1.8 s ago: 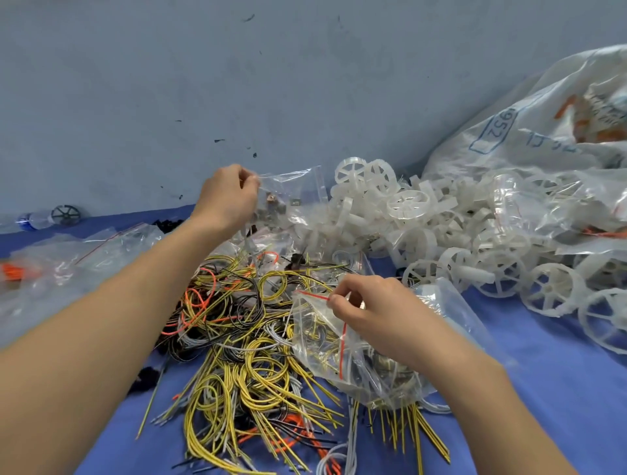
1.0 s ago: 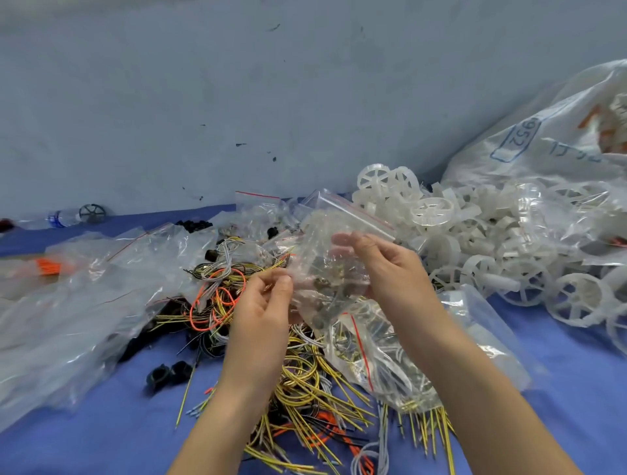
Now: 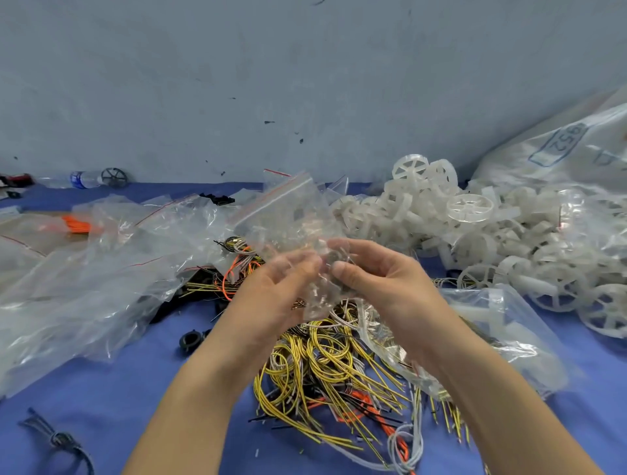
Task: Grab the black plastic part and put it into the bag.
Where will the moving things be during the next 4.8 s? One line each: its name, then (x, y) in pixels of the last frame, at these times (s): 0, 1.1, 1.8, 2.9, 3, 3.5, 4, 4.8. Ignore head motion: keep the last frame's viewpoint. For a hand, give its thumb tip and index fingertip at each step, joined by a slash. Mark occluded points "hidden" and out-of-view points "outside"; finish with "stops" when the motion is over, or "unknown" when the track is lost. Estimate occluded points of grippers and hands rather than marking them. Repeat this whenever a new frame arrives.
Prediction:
small clear bag of dark parts: (299, 240) (325, 283) (367, 293) (402, 300) (406, 303) (415, 320) (424, 337) hidden
clear zip bag with cables and wheels: (465, 343) (458, 351) (492, 331) (466, 351) (466, 352) (501, 340) (456, 347) (432, 301)
left hand: (320, 261)/(327, 260) (336, 309)/(344, 313) (438, 318)/(458, 311) (409, 295)/(415, 317) (385, 272)/(386, 295) (411, 336)/(420, 329) (410, 322)/(393, 342) (391, 233)/(392, 258)
right hand: (335, 268)/(328, 242) (402, 303)/(394, 330) (400, 293)/(383, 305) (441, 282)/(429, 283) (440, 281)/(428, 285) (406, 296)/(380, 301) (476, 250)/(450, 244) (387, 312)/(392, 232)

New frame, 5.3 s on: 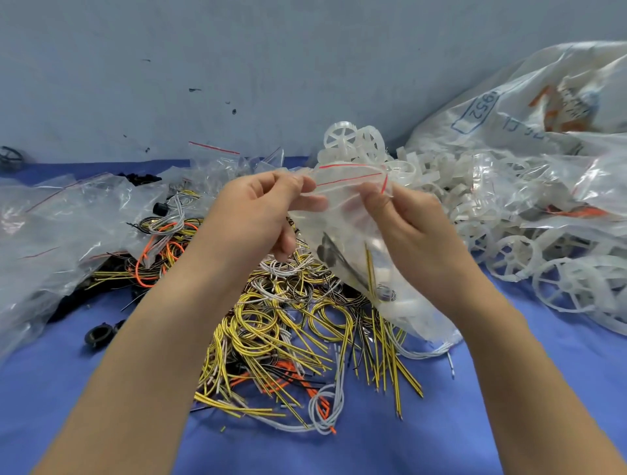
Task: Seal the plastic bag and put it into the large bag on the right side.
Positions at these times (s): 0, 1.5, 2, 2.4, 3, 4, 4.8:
clear zip bag with cables and wheels: (367, 255) (331, 233) (328, 262) (335, 241) (355, 295) (355, 312) (353, 301)
left hand: (295, 176)/(312, 189) (271, 128)/(274, 122) (261, 144)/(252, 122) (263, 140)/(274, 156) (276, 207)/(291, 226) (296, 193)/(306, 173) (283, 191)/(301, 192)
right hand: (368, 182)/(352, 214) (438, 120)/(386, 166) (410, 158)/(379, 183) (437, 132)/(393, 164) (420, 171)/(386, 206) (291, 192)/(296, 197) (334, 186)/(330, 192)

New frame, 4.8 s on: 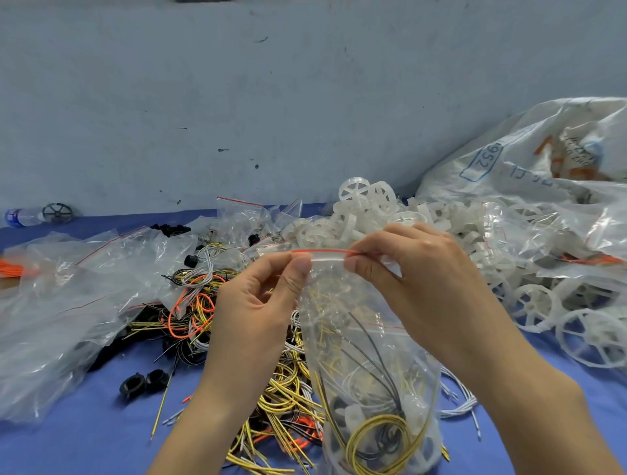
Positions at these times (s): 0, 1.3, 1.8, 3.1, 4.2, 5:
clear zip bag with cables and wheels: (370, 362) (366, 367) (370, 367) (391, 360) (416, 349) (432, 355)
left hand: (306, 261)/(321, 260) (335, 273)/(339, 261) (363, 266)/(360, 265) (446, 233)/(418, 252) (442, 240)/(409, 250) (382, 240)/(366, 246)
right hand: (350, 255)/(346, 258) (368, 263)/(356, 264) (368, 266)/(358, 265) (448, 229)/(434, 237) (481, 227)/(470, 232) (404, 225)/(399, 206)

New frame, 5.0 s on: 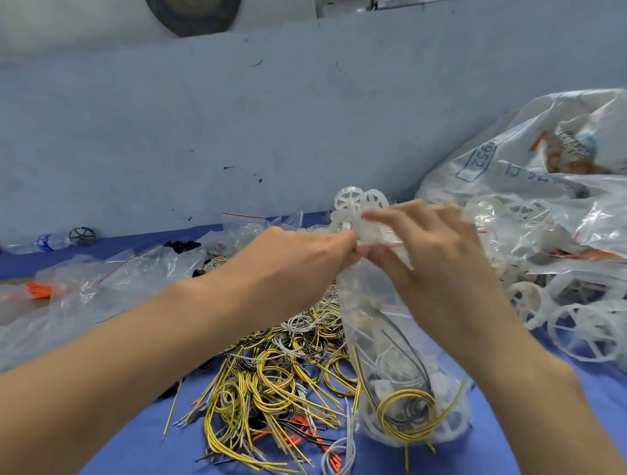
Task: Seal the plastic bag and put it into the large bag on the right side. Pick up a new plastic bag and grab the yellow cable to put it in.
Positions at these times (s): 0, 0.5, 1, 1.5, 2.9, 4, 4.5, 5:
clear zip bag with cables and wheels: (400, 353) (399, 350) (401, 338) (403, 324) outside hidden hidden hidden
clear zip bag with red stripe: hidden hidden hidden hidden hidden (101, 318) (96, 318) (100, 297)
left hand: (352, 249)/(338, 255) (324, 253)/(326, 262) (313, 257)/(321, 261) (317, 250)/(316, 257) (621, 183)/outside (108, 342)/(106, 320) (102, 329)/(117, 313) (86, 256)/(97, 244)
right hand: (369, 235)/(369, 217) (364, 249)/(370, 255) (431, 246)/(436, 246) (471, 235)/(467, 236) outside (185, 304)/(185, 300) (198, 303)/(193, 296) (216, 288)/(211, 278)

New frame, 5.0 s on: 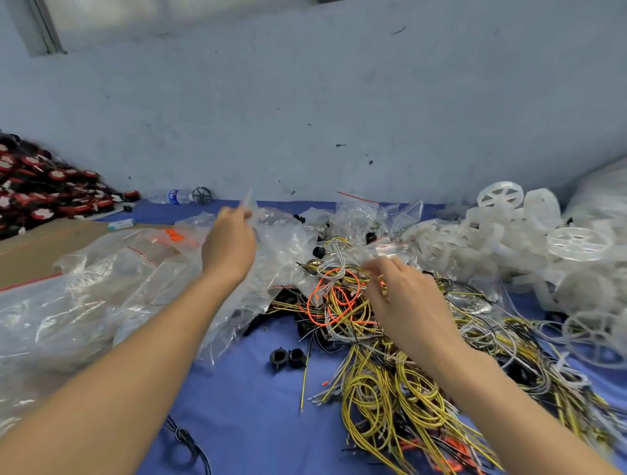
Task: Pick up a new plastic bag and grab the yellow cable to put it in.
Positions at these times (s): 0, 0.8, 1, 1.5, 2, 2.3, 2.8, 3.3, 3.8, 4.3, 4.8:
clear zip bag with red stripe: (250, 260) (547, 233) (574, 319) (522, 327) (588, 325) (603, 375) (582, 378) (617, 383) (623, 383) (625, 377) (605, 368)
coiled yellow cable: hidden hidden hidden hidden hidden hidden hidden hidden (406, 293) (416, 228) (384, 275)
left hand: (243, 218)/(248, 208) (542, 260)/(538, 261) (458, 316)/(474, 330) (468, 313)/(475, 328) (498, 316)/(489, 316) (476, 344)/(479, 353) (394, 299)/(395, 301) (423, 305)/(416, 306) (420, 300)/(420, 300) (411, 249)/(405, 226) (380, 278)/(390, 270)
right hand: (369, 275)/(360, 262) (543, 279)/(545, 226) (459, 328)/(454, 301) (469, 331)/(451, 329) outside (528, 347)/(514, 315) (484, 356)/(471, 351) (530, 342)/(509, 333) (533, 342)/(512, 332) (538, 330)/(522, 312) (525, 328)/(509, 314)

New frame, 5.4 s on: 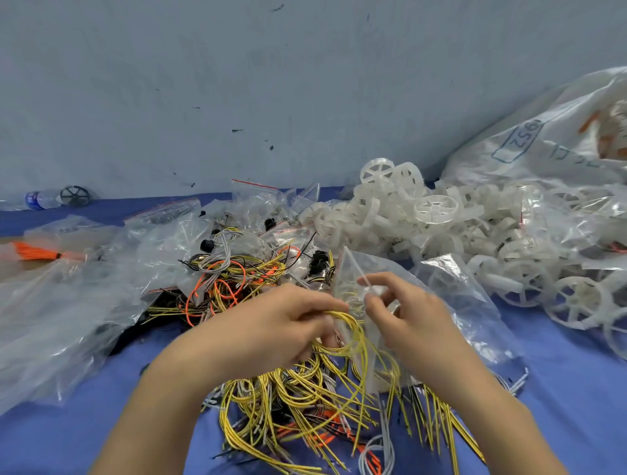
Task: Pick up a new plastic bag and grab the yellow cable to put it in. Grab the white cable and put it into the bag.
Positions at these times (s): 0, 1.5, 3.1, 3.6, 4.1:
clear zip bag with red stripe: (431, 309) (427, 314) (407, 294) (419, 326) (384, 369)
coiled yellow cable: (343, 331) (360, 302) hidden hidden (441, 352)
left hand: (332, 315)/(360, 306) (358, 320)/(351, 338) unknown
right hand: (366, 293)/(354, 283) (374, 281)/(372, 294) (317, 303)/(306, 308) (312, 319)/(297, 325) (322, 292)/(300, 284)

